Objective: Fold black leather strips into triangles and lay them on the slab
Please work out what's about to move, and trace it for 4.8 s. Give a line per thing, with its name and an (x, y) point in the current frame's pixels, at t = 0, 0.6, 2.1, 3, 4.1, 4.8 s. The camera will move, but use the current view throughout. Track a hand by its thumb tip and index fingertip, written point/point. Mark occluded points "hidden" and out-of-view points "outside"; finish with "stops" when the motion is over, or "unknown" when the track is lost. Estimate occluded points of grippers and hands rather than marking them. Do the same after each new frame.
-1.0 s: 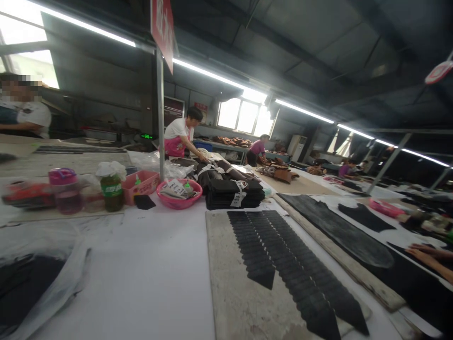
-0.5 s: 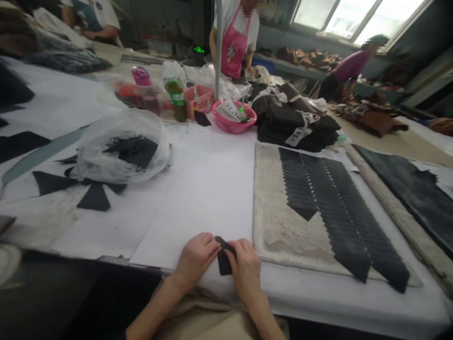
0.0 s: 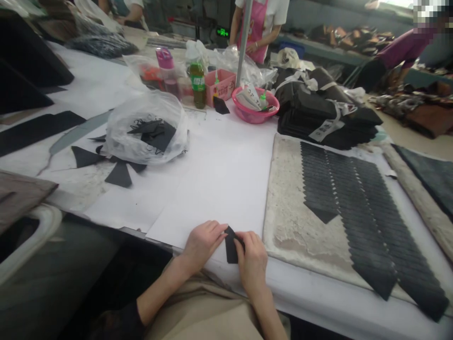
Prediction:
left hand: (225, 233)/(228, 227) (223, 233)/(228, 227) (220, 234)/(226, 228) (220, 237)/(226, 230) (217, 234)/(222, 232) (215, 238)/(224, 228)
right hand: (239, 239)/(236, 238) (238, 241)/(233, 238) (236, 242)/(230, 234) (236, 241)/(229, 232) (230, 236)/(223, 226) (235, 241)/(229, 236)

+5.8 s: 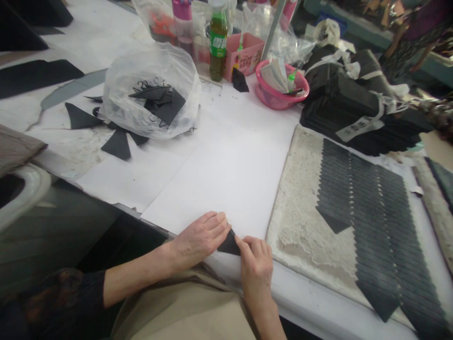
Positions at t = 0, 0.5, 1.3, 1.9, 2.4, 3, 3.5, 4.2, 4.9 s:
black leather triangle piece: (229, 244) (233, 244) (233, 239) (229, 229) stops
left hand: (222, 233)/(231, 228) (225, 242)/(236, 232) (230, 248)/(240, 239) (236, 254)/(246, 247) (240, 255)/(247, 250) (239, 258)/(249, 253) stops
right hand: (242, 246)/(236, 238) (245, 251)/(239, 244) (249, 259)/(244, 251) (252, 260)/(247, 256) (255, 262)/(250, 259) (255, 262)/(252, 259) (254, 264)/(250, 260) (256, 269)/(249, 257) (254, 263)/(253, 263)

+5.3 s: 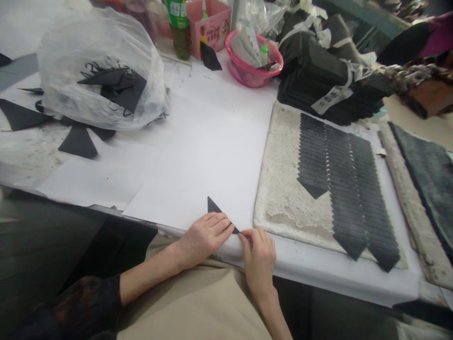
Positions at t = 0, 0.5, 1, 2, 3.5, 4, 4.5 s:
black leather triangle piece: (216, 209) (231, 234) (225, 237) (216, 239) (201, 222) (181, 204) (118, 84)
left hand: (228, 233)/(234, 228) (236, 230)/(231, 232) (221, 229)/(214, 236) (208, 228)/(199, 238) (201, 212)/(202, 224) (163, 185)/(168, 197) (146, 127)/(152, 131)
right hand: (243, 234)/(243, 239) (242, 236)/(240, 231) (249, 230)/(247, 238) (233, 230)/(233, 238) (219, 228)/(219, 244) unknown

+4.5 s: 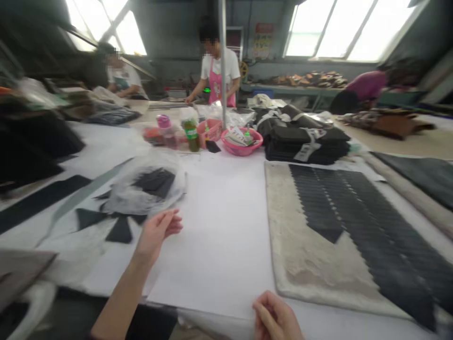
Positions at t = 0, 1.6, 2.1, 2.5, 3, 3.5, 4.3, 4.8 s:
black leather triangle piece: (329, 233) (317, 276) (248, 306) stops
right hand: (257, 297)/(259, 314) (315, 271)/(310, 262) (253, 298)/(249, 291) (254, 298)/(246, 285) stops

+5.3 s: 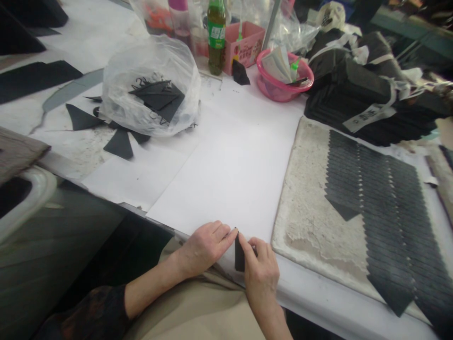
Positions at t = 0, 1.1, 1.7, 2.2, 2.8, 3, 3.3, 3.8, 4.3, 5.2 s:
black leather triangle piece: (239, 253) (240, 249) (240, 250) (240, 252) (240, 252) (240, 252) (232, 245) (235, 244) (235, 245) hidden
left hand: (229, 239)/(238, 232) (228, 239)/(236, 233) (228, 238)/(236, 233) (228, 238)/(239, 231) (228, 238)/(238, 232) (230, 237)/(238, 232) (225, 233)/(232, 229) (224, 233)/(233, 227) (223, 235)/(234, 226) (230, 235)/(225, 227)
right hand: (247, 249)/(241, 234) (248, 246)/(245, 230) (248, 248)/(241, 233) (247, 248)/(241, 233) (247, 249)/(240, 234) (247, 248)/(241, 234) (239, 237)/(233, 225) (245, 242)/(239, 232) (243, 243)/(238, 231) unknown

